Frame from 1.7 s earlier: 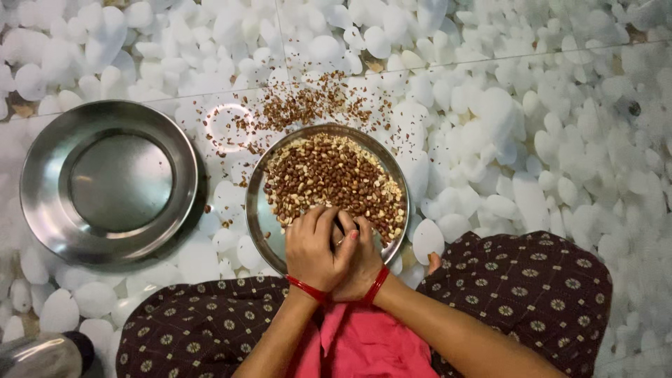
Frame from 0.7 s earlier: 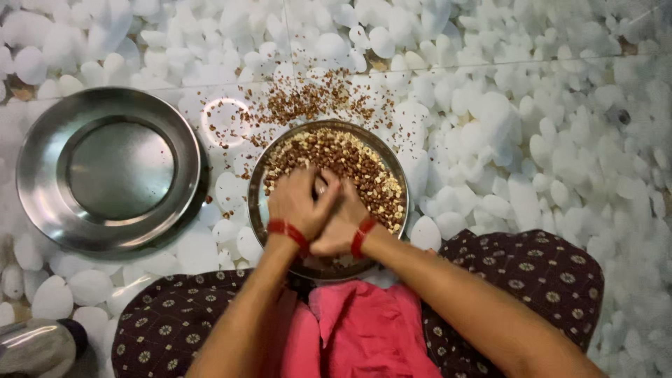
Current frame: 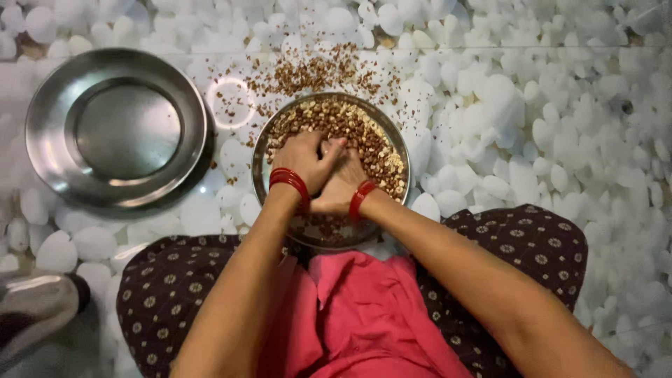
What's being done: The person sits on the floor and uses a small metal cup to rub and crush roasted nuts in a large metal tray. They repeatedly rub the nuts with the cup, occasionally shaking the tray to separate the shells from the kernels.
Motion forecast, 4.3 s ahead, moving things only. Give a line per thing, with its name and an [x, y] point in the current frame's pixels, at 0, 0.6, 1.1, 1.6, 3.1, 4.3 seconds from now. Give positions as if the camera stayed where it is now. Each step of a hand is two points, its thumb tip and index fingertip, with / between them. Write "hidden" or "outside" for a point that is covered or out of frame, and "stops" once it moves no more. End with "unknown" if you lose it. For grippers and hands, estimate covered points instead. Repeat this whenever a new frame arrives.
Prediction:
small metal cup: [324, 160] [335, 219] [334, 196] [335, 163] [348, 192] [306, 183]
left hand: [343, 146]/[322, 149] [352, 217]/[333, 194] [352, 194]/[331, 173] [357, 144]/[336, 155] [363, 186]/[342, 161] [320, 174]/[301, 167]
right hand: [296, 205]/[309, 152] [314, 256]/[312, 209] [309, 236]/[306, 188] [310, 209]/[318, 161] [323, 230]/[320, 177] [297, 235]/[286, 186]

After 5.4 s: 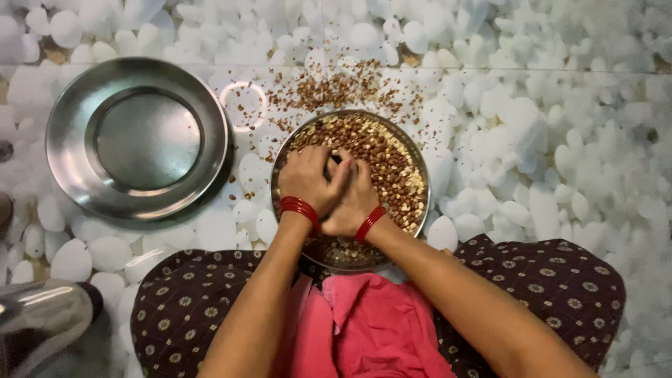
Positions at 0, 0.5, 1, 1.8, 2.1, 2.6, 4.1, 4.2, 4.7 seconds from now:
small metal cup: [332, 170] [335, 182] [400, 191] [416, 163] [449, 149] [457, 147] [416, 165] [406, 170] [376, 196]
left hand: [346, 158]/[327, 157] [254, 173]/[247, 170] [230, 187]/[224, 191] [255, 184]/[250, 174] [321, 203]/[284, 178] [412, 221]/[411, 207] [308, 231]/[304, 223] [310, 229]/[311, 220] [392, 187]/[374, 170]
right hand: [314, 217]/[310, 166] [320, 212]/[322, 151] [382, 215]/[408, 151] [394, 188]/[430, 126] [422, 174]/[467, 111] [429, 171]/[480, 108] [393, 191]/[425, 128] [383, 196]/[411, 131] [351, 234]/[369, 181]

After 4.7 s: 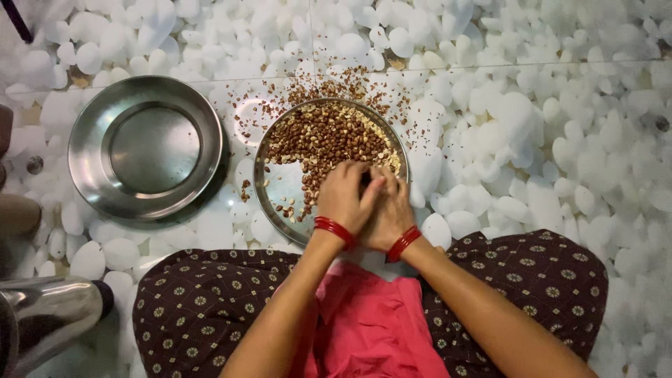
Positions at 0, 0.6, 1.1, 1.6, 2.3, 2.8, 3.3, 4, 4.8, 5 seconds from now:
small metal cup: [366, 189] [361, 188] [356, 179] [353, 146] [338, 172] [336, 155] [338, 169] [356, 205] [340, 180] [346, 162]
left hand: [379, 178]/[363, 164] [376, 182]/[360, 166] [368, 175]/[352, 158] [367, 122]/[350, 143] [344, 157]/[333, 154] [349, 137]/[332, 152] [350, 154]/[335, 148] [318, 176]/[311, 173] [346, 155]/[339, 159] [348, 136]/[341, 148]
right hand: [345, 227]/[360, 175] [335, 238]/[338, 182] [333, 230]/[336, 176] [326, 180]/[333, 142] [318, 213]/[320, 166] [315, 200]/[317, 157] [321, 211]/[317, 164] [345, 235]/[342, 182] [327, 217]/[333, 165] [328, 196]/[334, 149]

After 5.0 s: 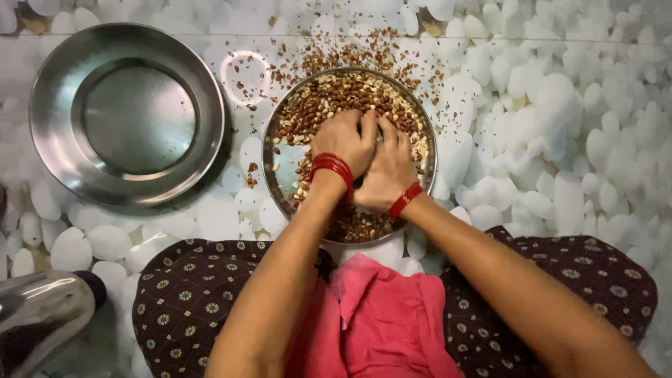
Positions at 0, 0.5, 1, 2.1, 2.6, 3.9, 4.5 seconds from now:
small metal cup: [364, 142] [359, 142] [339, 89] [348, 120] [350, 121] [367, 125] [358, 110]
left hand: [372, 111]/[358, 124] [368, 107]/[359, 110] [340, 47]/[334, 68] [351, 89]/[340, 99] [353, 90]/[344, 96] [371, 94]/[361, 100] [355, 80]/[348, 90]
right hand: [341, 180]/[351, 126] [345, 182]/[347, 120] [316, 136]/[333, 80] [323, 161]/[334, 99] [326, 160]/[336, 102] [344, 163]/[354, 110] [337, 150]/[342, 99]

